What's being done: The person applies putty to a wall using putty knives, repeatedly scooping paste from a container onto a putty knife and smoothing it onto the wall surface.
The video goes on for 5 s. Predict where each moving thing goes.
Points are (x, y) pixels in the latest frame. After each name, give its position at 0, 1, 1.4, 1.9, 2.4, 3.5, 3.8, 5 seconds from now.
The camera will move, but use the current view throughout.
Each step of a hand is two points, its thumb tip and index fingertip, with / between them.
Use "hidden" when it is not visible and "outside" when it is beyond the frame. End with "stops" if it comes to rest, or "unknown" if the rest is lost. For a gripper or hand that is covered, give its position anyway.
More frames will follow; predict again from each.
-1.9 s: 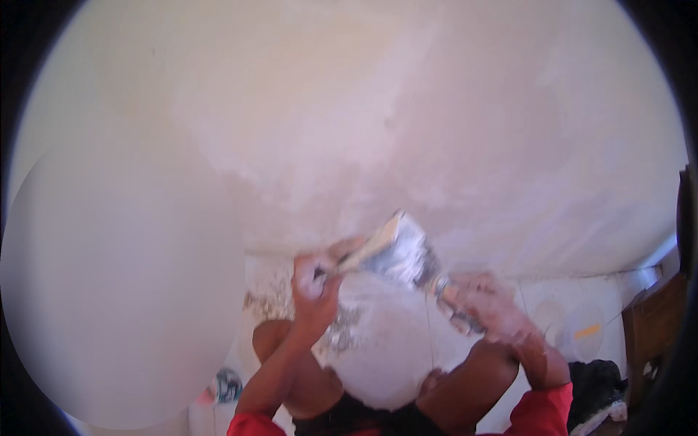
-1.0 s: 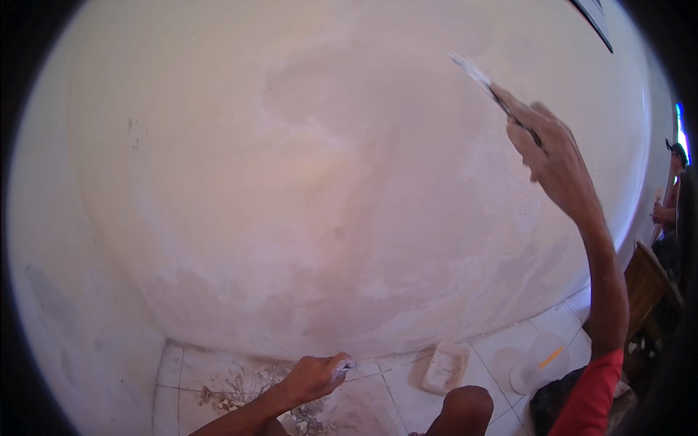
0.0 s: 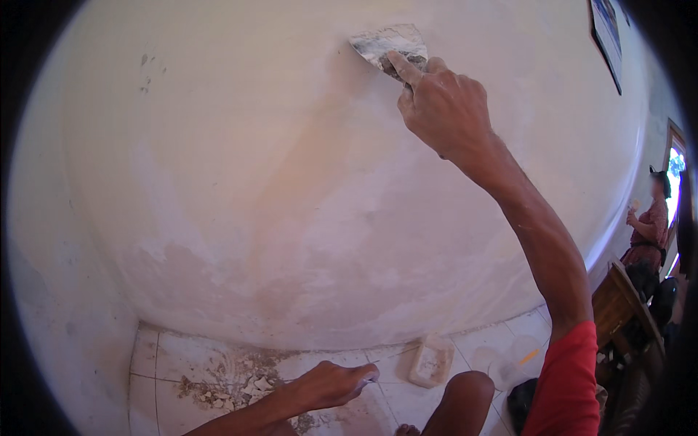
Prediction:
putty knife with dark handle: (401, 63) (442, 66) (428, 55) (490, 86) (398, 46) (425, 60) (413, 127) (414, 79)
flat rectangular metal scraper: (368, 380) (407, 392) (391, 392) (382, 394) (386, 392) (395, 390) (396, 388) (390, 390)
left hand: (361, 386)/(372, 375) (391, 396)/(402, 384) (375, 396)/(384, 386) (365, 399)/(375, 384) (372, 397)/(379, 383) (378, 395)/(389, 377) stops
right hand: (413, 92)/(399, 58) (470, 91)/(441, 61) (465, 70)/(429, 53) (514, 106)/(489, 83) (424, 64)/(400, 35) (435, 79)/(423, 49) (415, 153)/(409, 116) (457, 93)/(421, 83)

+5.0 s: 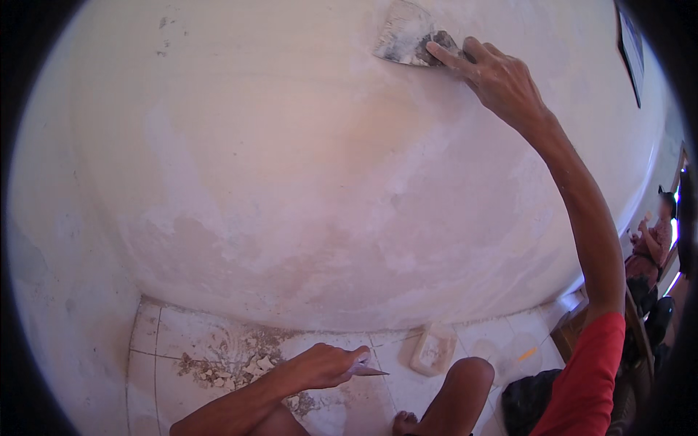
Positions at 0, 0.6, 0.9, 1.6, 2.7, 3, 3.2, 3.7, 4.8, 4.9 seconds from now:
putty knife with dark handle: (431, 46) (402, 30) (520, 161) (449, 346) (437, 349) (462, 343) (460, 339) (465, 333) (462, 345) (470, 338)
flat rectangular metal scraper: (366, 371) (360, 371) (333, 379) (369, 384) (375, 379) (395, 355) (419, 344) (438, 334) (429, 338) (427, 338)
left hand: (351, 375)/(362, 356) (341, 374)/(350, 359) (319, 381)/(329, 367) (378, 372)/(380, 363) (384, 366)/(382, 350) (390, 346)/(389, 348) (411, 337)/(412, 336) (428, 331)/(424, 323) (418, 331)/(415, 325) (415, 331)/(413, 326)
right hand: (474, 67)/(438, 50) (454, 58)/(414, 29) (548, 183)/(528, 153) (452, 345)/(454, 344) (450, 350)/(447, 356) (470, 350)/(464, 348) (473, 350)/(470, 341) (471, 347)/(471, 335) (471, 351)/(462, 350) (471, 352)/(466, 346)

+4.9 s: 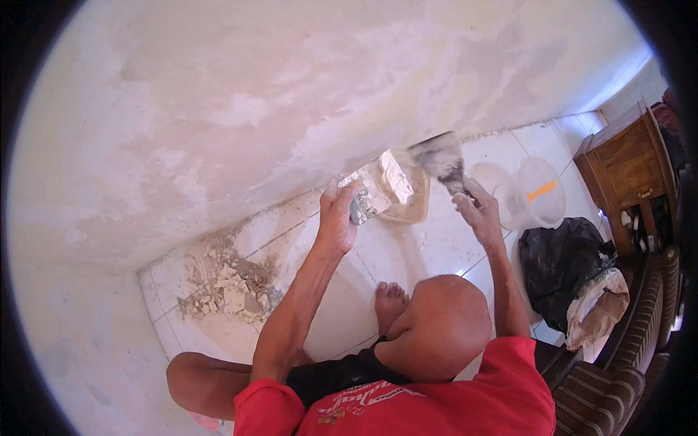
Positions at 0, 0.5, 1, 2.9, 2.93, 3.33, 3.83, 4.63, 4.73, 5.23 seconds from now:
putty knife with dark handle: (449, 174) (449, 194) (434, 205) (478, 135) (481, 133) (482, 145) hidden hidden hidden hidden
flat rectangular metal scraper: (377, 186) (370, 171) (380, 179) (333, 178) (328, 175) (303, 170) (312, 176) (355, 158) (351, 158) (350, 161)
left hand: (355, 182)/(355, 173) (348, 172)/(347, 163) (362, 193)/(360, 190) (305, 175)/(305, 160) (297, 174)/(297, 158) (277, 179)/(280, 168) (286, 179)/(290, 167) (326, 161)/(333, 153) stops
right hand: (453, 197)/(447, 186) (454, 214)/(448, 200) (452, 220)/(435, 210) (523, 145)/(501, 126) (526, 147)/(508, 125) (494, 171)/(478, 164) unknown

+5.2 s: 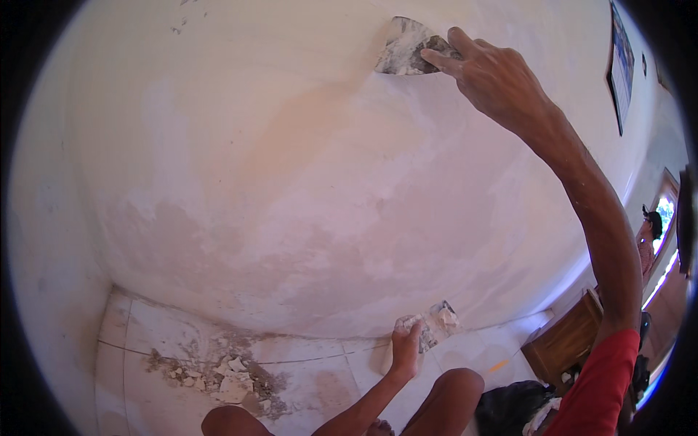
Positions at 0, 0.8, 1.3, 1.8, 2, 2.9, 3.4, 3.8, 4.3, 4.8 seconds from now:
putty knife with dark handle: (428, 52) (467, 83) (441, 68) (496, 86) (427, 40) (410, 37) (422, 44) (424, 90) (469, 129) (507, 171)
flat rectangular metal scraper: (434, 325) (424, 327) (423, 327) (429, 328) (429, 329) (431, 329) (427, 329) (426, 330) (417, 334) (415, 335)
left hand: (420, 322)/(417, 318) (411, 323)/(409, 320) (412, 323)/(409, 321) (414, 324)/(411, 321) (415, 324)/(413, 321) (418, 324)/(415, 321) (416, 325)/(413, 323) (414, 326)/(411, 323) (407, 329)/(405, 326) (405, 330)/(404, 327)
right hand: (467, 64)/(433, 50) (502, 105)/(475, 85) (478, 97)/(452, 69) (505, 110)/(493, 83) (451, 65)/(433, 36) (432, 57)/(418, 36) (442, 68)/(427, 44) (450, 112)/(429, 88) (489, 151)/(472, 131) (520, 186)/(509, 167)

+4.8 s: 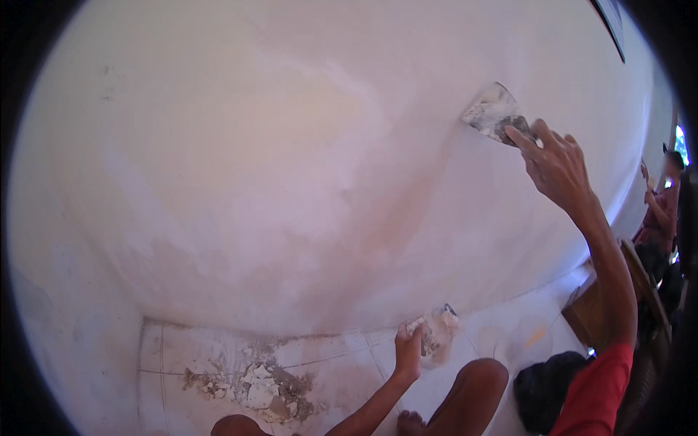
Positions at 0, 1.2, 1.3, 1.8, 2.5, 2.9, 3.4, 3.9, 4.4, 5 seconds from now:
putty knife with dark handle: (508, 126) (534, 86) (509, 57) (415, 92) (447, 113) (504, 38) (503, 75) (530, 130) (495, 49) (529, 92)
right hand: (529, 143)/(509, 121) (535, 110)/(515, 82) (514, 76)/(506, 37) (436, 127)/(418, 92) (455, 143)/(450, 106) (498, 49)/(497, 30) (520, 112)/(507, 75) (533, 154)/(533, 125) (489, 49)/(496, 38) (526, 100)/(532, 81)

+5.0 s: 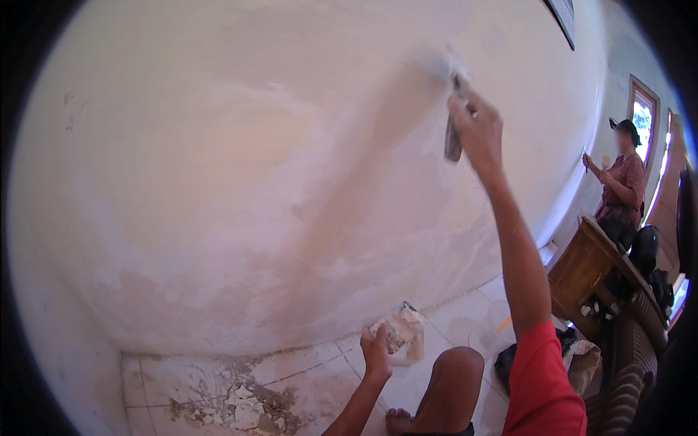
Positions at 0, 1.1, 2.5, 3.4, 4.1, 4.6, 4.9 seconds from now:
putty knife with dark handle: (457, 93) (392, 122) (419, 172) (399, 231) (413, 255) (420, 308) (428, 301)
flat rectangular metal scraper: (397, 327) (395, 329) (383, 333) (362, 335) (353, 331) (353, 317) (344, 317)
left hand: (385, 326)/(382, 321) (384, 327)/(380, 322) (372, 332)/(371, 329) (350, 338)/(345, 335) (339, 337)/(334, 332) (343, 322)/(335, 317) (330, 325)/(321, 320)
right hand: (454, 101)/(460, 82) (383, 143)/(389, 108) (440, 191)/(422, 171) (400, 252)/(400, 228) (416, 278)/(415, 253) (443, 325)/(424, 311) (448, 318)/(431, 303)

